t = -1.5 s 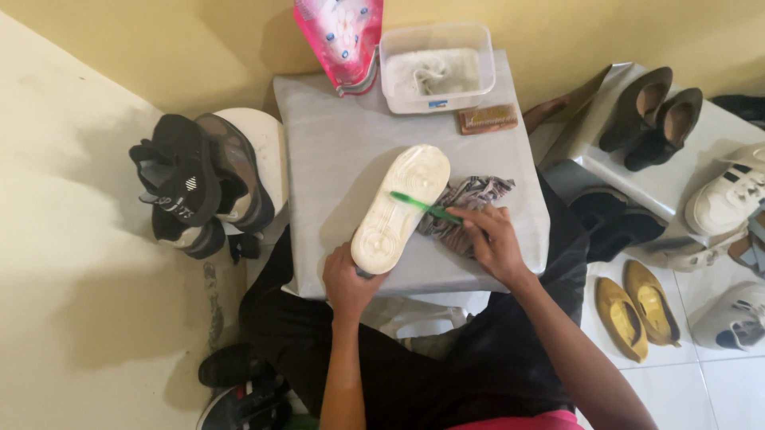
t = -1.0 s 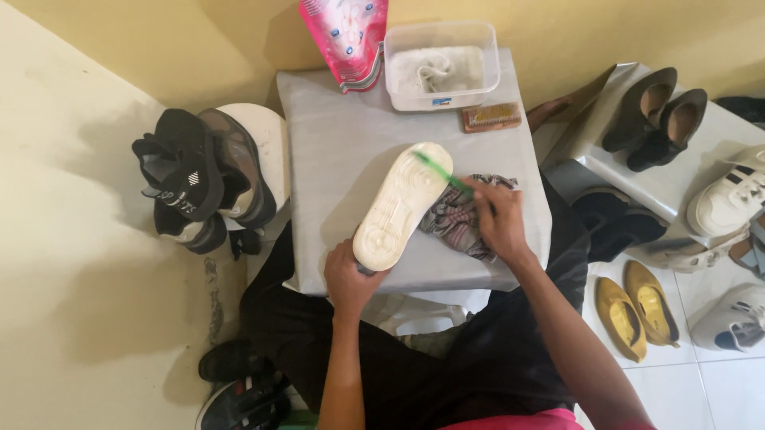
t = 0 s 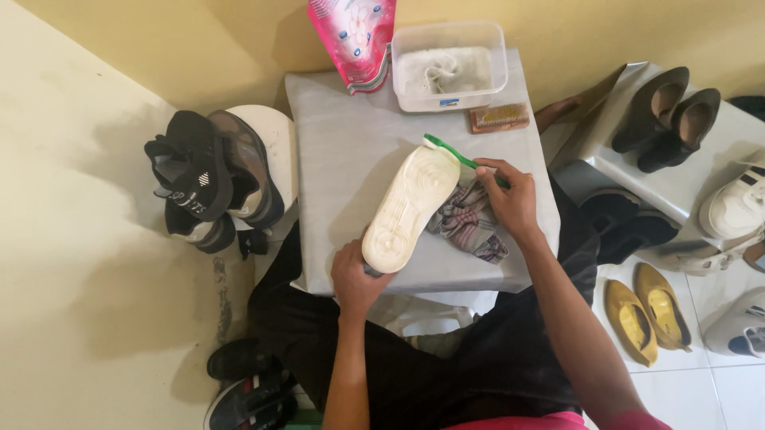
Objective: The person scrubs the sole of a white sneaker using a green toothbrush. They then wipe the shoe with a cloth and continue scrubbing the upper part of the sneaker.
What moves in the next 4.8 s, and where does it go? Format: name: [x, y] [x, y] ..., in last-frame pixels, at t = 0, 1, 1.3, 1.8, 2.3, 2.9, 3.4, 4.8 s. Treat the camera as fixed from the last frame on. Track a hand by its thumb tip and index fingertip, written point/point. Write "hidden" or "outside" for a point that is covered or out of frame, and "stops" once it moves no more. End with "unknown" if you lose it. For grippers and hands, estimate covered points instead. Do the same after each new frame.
green toothbrush: [464, 160] [452, 180] [445, 196] [435, 223] [460, 235] [476, 199] [471, 207] [468, 211]
right hand: [477, 169]/[473, 165] [467, 190]/[463, 182] [459, 207]/[460, 204] [459, 235]/[453, 222] [484, 241]/[477, 234] [493, 219]/[484, 212] [497, 226]/[488, 221] [491, 213]/[478, 208]

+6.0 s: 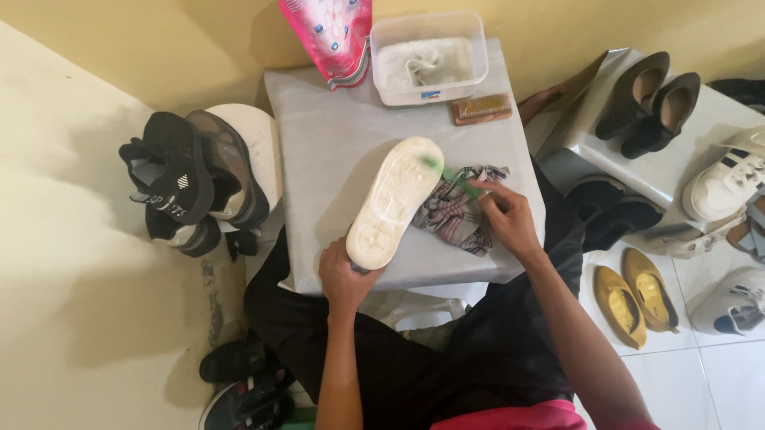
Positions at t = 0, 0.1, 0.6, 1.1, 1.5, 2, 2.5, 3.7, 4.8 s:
green toothbrush: [458, 182] [452, 199] [460, 183] [443, 213] [458, 168] [440, 195] [457, 164] [442, 178] [425, 216]
right hand: [481, 199]/[469, 185] [474, 207]/[463, 198] [481, 200]/[467, 185] [469, 229]/[459, 228] [479, 185]/[467, 171] [461, 202]/[450, 194] [477, 177]/[464, 163] [470, 181]/[454, 174] [449, 208]/[435, 208]

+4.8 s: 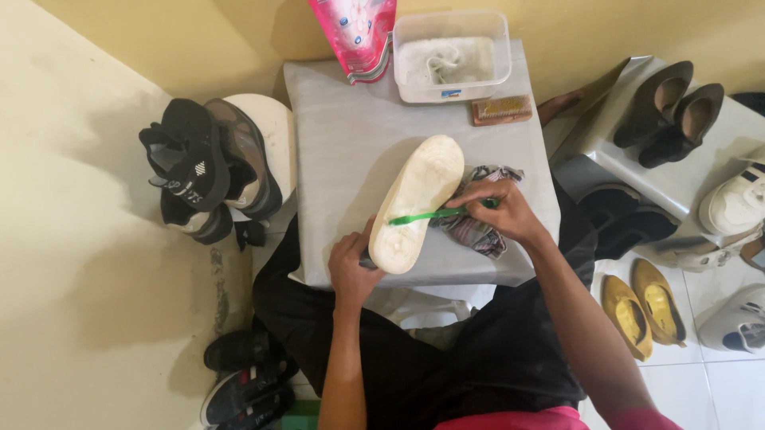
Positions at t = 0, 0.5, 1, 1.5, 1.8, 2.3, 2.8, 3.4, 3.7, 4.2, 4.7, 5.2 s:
white sneaker with dark stripes: [415, 205] [415, 205] [416, 211] [415, 209] [417, 208] [412, 205] [403, 196] stops
green toothbrush: [441, 213] [434, 203] [480, 176] [483, 200] [471, 218] [464, 219] [432, 261] [432, 251] [436, 230] [449, 210] [426, 215] [429, 244]
left hand: [393, 254]/[373, 218] [391, 252]/[373, 216] [383, 252]/[376, 221] [383, 250]/[376, 220] [384, 250]/[377, 220] [382, 250]/[368, 213] [381, 249]/[362, 210] [388, 248]/[366, 221] [389, 250]/[366, 228] [387, 249]/[366, 231] stops
right hand: [465, 205]/[451, 205] [457, 199]/[452, 195] [497, 183]/[496, 177] [500, 209]/[499, 197] [486, 225]/[484, 211] [486, 225]/[475, 216] [457, 267]/[446, 257] [454, 256]/[443, 249] [458, 239]/[445, 232] [468, 222]/[456, 214] [449, 223]/[437, 216] [452, 248]/[443, 241]

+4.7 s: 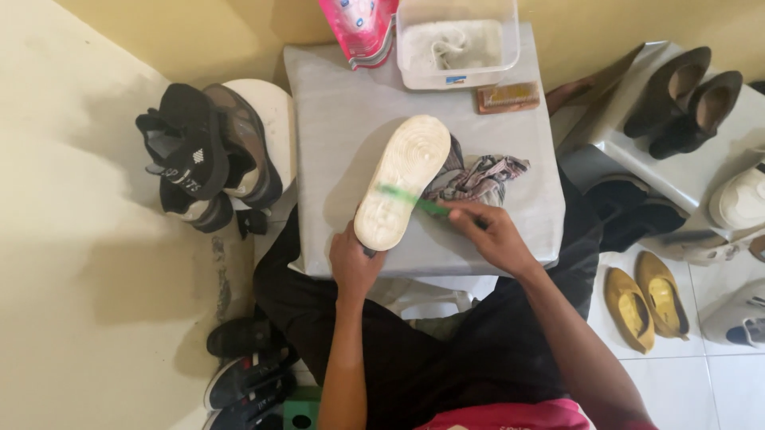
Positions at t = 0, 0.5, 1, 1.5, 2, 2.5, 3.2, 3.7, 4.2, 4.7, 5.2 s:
green toothbrush: [428, 205] [431, 235] [441, 238] [438, 218] [430, 208] [420, 224] [434, 237] [445, 213] [424, 214] [428, 196] [435, 188]
right hand: [452, 214]/[440, 206] [455, 239]/[445, 232] [465, 245]/[456, 238] [471, 229]/[456, 208] [458, 224]/[441, 211] [447, 234]/[433, 222] [462, 242]/[450, 232] [473, 222]/[458, 211] [457, 224]/[441, 214] [451, 216]/[440, 200] [459, 202]/[448, 191]

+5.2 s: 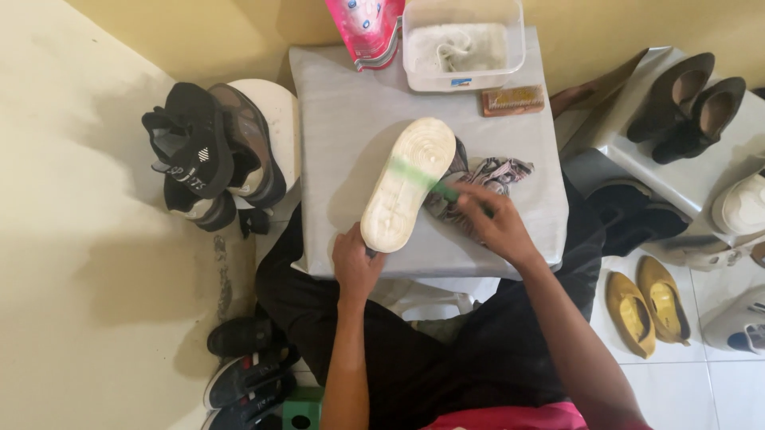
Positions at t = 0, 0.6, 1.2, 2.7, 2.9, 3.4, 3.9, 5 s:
green toothbrush: [438, 188] [453, 208] [480, 167] [479, 178] [493, 172] [469, 180] [469, 197] [468, 192]
right hand: [461, 201]/[450, 190] [481, 214]/[468, 204] [508, 182]/[496, 176] [502, 196]/[492, 185] [518, 191]/[511, 183] [495, 193]/[481, 183] [491, 209]/[479, 197] [493, 206]/[488, 210]

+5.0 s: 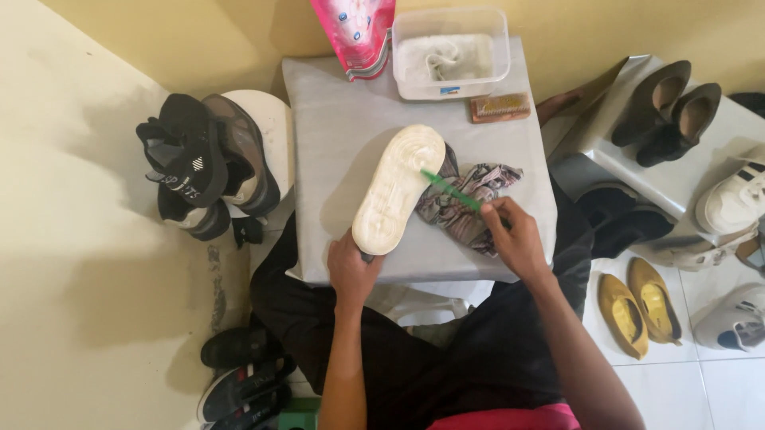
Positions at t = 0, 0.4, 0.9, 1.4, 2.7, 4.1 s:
white sneaker with dark stripes: [397, 190] [399, 196] [403, 201] [416, 209] [412, 205] [404, 202]
green toothbrush: [460, 196] [464, 195] [528, 151] [485, 80] [432, 177] [444, 159]
plaid cloth: [466, 205] [466, 205] [482, 203] [488, 184] [476, 188] [442, 205]
left hand: [388, 244]/[361, 226] [390, 253]/[365, 233] [398, 254]/[376, 247] [366, 257]/[376, 259] [391, 255]/[390, 249] [391, 245]/[393, 233]
right hand: [485, 209]/[481, 213] [462, 218]/[493, 212] [516, 189]/[514, 188] [481, 128]/[487, 119] [440, 212]/[437, 217] [441, 199]/[432, 191]

